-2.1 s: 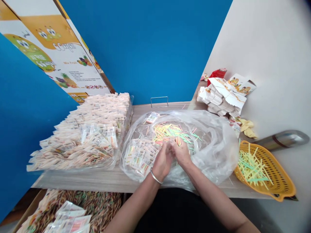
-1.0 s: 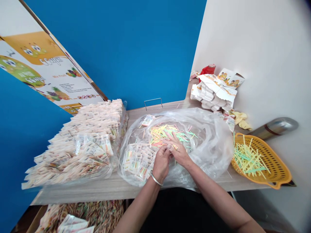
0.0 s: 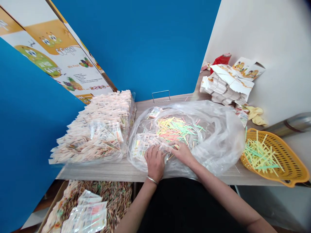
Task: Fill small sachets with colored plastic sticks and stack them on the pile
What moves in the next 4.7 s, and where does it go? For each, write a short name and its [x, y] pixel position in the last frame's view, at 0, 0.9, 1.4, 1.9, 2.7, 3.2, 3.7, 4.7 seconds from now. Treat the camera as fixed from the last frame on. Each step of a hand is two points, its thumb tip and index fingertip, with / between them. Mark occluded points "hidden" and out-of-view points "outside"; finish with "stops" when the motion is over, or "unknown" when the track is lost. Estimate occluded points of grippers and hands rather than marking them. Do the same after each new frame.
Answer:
small clear printed sachet: [165, 150] [169, 157] [169, 154] [140, 150] hidden hidden hidden hidden
bunch of colored plastic sticks: hidden hidden hidden hidden [173, 132] [179, 137] [178, 138] [180, 143]
left hand: [165, 154]/[165, 155] [172, 152]/[169, 154] [168, 147]/[173, 146] [137, 148]/[141, 147] [160, 138]/[161, 132] [166, 133]/[176, 131] [164, 136]/[174, 135] [164, 156]/[163, 159]
right hand: [168, 148]/[168, 146] [175, 130]/[165, 136] [167, 142]/[161, 142] [172, 139]/[171, 136] [169, 132]/[170, 136] [172, 134]/[171, 135] [171, 135]/[166, 139] [174, 140]/[170, 145]

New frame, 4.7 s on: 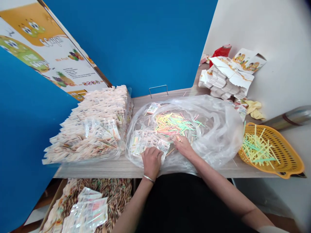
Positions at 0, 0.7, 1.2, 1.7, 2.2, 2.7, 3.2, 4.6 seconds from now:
bunch of colored plastic sticks: [178, 139] [170, 144] [176, 146] [177, 145] [184, 133] [171, 138] hidden hidden
small clear printed sachet: hidden hidden [163, 146] [169, 148] [168, 146] [168, 149] [152, 148] hidden
left hand: [162, 152]/[161, 155] [162, 153]/[160, 151] [165, 147]/[160, 139] [170, 144]/[169, 144] [167, 142]/[164, 146] [170, 143]/[169, 146] [150, 142]/[156, 145] [169, 132]/[172, 132]
right hand: [172, 136]/[168, 141] [166, 145]/[167, 143] [172, 145]/[170, 145] [175, 145]/[173, 143] [178, 129]/[171, 131] [171, 126]/[161, 133] [175, 129]/[171, 127] [168, 133]/[172, 138]

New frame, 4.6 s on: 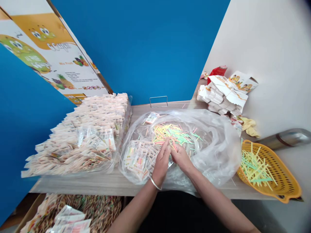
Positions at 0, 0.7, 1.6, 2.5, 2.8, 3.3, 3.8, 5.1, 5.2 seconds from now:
bunch of colored plastic sticks: [174, 146] [180, 153] [185, 142] [186, 146] [178, 150] [174, 152] hidden hidden hidden
small clear printed sachet: hidden hidden [169, 158] [171, 161] [172, 163] [171, 160] [138, 157] hidden hidden
left hand: [169, 146]/[172, 145] [165, 146]/[175, 145] [168, 154]/[168, 153] [172, 157]/[169, 161] [175, 158]/[171, 161] [171, 153]/[175, 152] [138, 155]/[138, 152] [145, 153]/[146, 147] [144, 153]/[146, 147]
right hand: [168, 147]/[171, 152] [175, 147]/[170, 147] [178, 141]/[176, 141] [179, 143]/[175, 149] [180, 136]/[169, 142] [171, 146]/[164, 146] [162, 145]/[161, 142] [162, 143]/[162, 142] [163, 141]/[163, 142]

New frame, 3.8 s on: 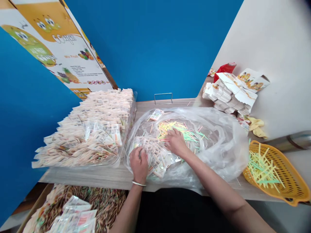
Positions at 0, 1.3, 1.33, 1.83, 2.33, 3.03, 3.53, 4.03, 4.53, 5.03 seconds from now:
bunch of colored plastic sticks: hidden [166, 139] [167, 137] [169, 140] [178, 142] [187, 146] [195, 145] [187, 153] [185, 149] [182, 150]
small clear printed sachet: hidden hidden hidden hidden hidden hidden [174, 155] [178, 164] [179, 162] [179, 156]
left hand: [143, 151]/[143, 148] [150, 149]/[151, 144] [150, 150]/[151, 144] [159, 149]/[161, 144] [171, 142]/[174, 140] [175, 144]/[181, 143] [177, 152]/[174, 152] [178, 154]/[176, 159] [181, 155]/[177, 157] [177, 152]/[181, 149]
right hand: [167, 142]/[165, 139] [166, 140]/[167, 140] [167, 139]/[167, 139] [169, 142]/[172, 143] [179, 136]/[177, 140] [183, 140]/[176, 144] [187, 143]/[186, 145] [182, 152]/[185, 157] [184, 136]/[175, 144] [183, 140]/[173, 144]

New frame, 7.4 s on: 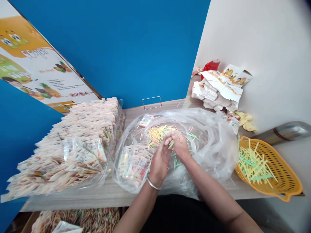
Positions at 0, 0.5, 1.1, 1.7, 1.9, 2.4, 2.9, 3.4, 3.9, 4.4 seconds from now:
bunch of colored plastic sticks: [172, 142] [168, 149] [173, 153] [178, 151] [177, 155] [172, 161] [173, 156] [183, 148] [170, 158] hidden
small clear printed sachet: hidden hidden hidden hidden hidden hidden hidden [162, 163] [165, 167] [141, 167]
right hand: [173, 133]/[167, 137] [160, 151]/[160, 151] [166, 151]/[162, 153] [172, 150]/[170, 154] [169, 156]/[168, 158] [164, 162]/[163, 164] [167, 157]/[167, 160] [174, 146]/[168, 152] [168, 147]/[159, 156] [168, 150]/[164, 150]

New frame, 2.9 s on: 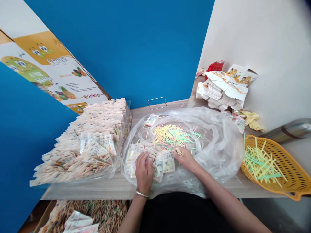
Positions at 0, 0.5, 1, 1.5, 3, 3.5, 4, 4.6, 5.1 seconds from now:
bunch of colored plastic sticks: [178, 151] [188, 144] [175, 152] hidden hidden hidden hidden hidden hidden
small clear printed sachet: hidden [168, 158] [171, 161] [148, 161] hidden hidden hidden hidden hidden
bunch of colored plastic sticks: hidden hidden hidden hidden hidden [168, 136] [174, 144] [179, 147] [181, 150]
left hand: [153, 159]/[151, 152] [170, 157]/[166, 164] [173, 159]/[173, 160] [149, 159]/[152, 157] [144, 160]/[143, 152] [146, 158]/[140, 149] [159, 141]/[168, 137] [174, 147]/[174, 145] [168, 151]/[168, 147]
right hand: [173, 152]/[172, 155] [179, 141]/[173, 148] [173, 142]/[164, 150] [173, 145]/[169, 145] [161, 142]/[160, 136] [166, 137]/[167, 142] [168, 142]/[166, 148] [174, 143]/[167, 139] [173, 144]/[168, 146]

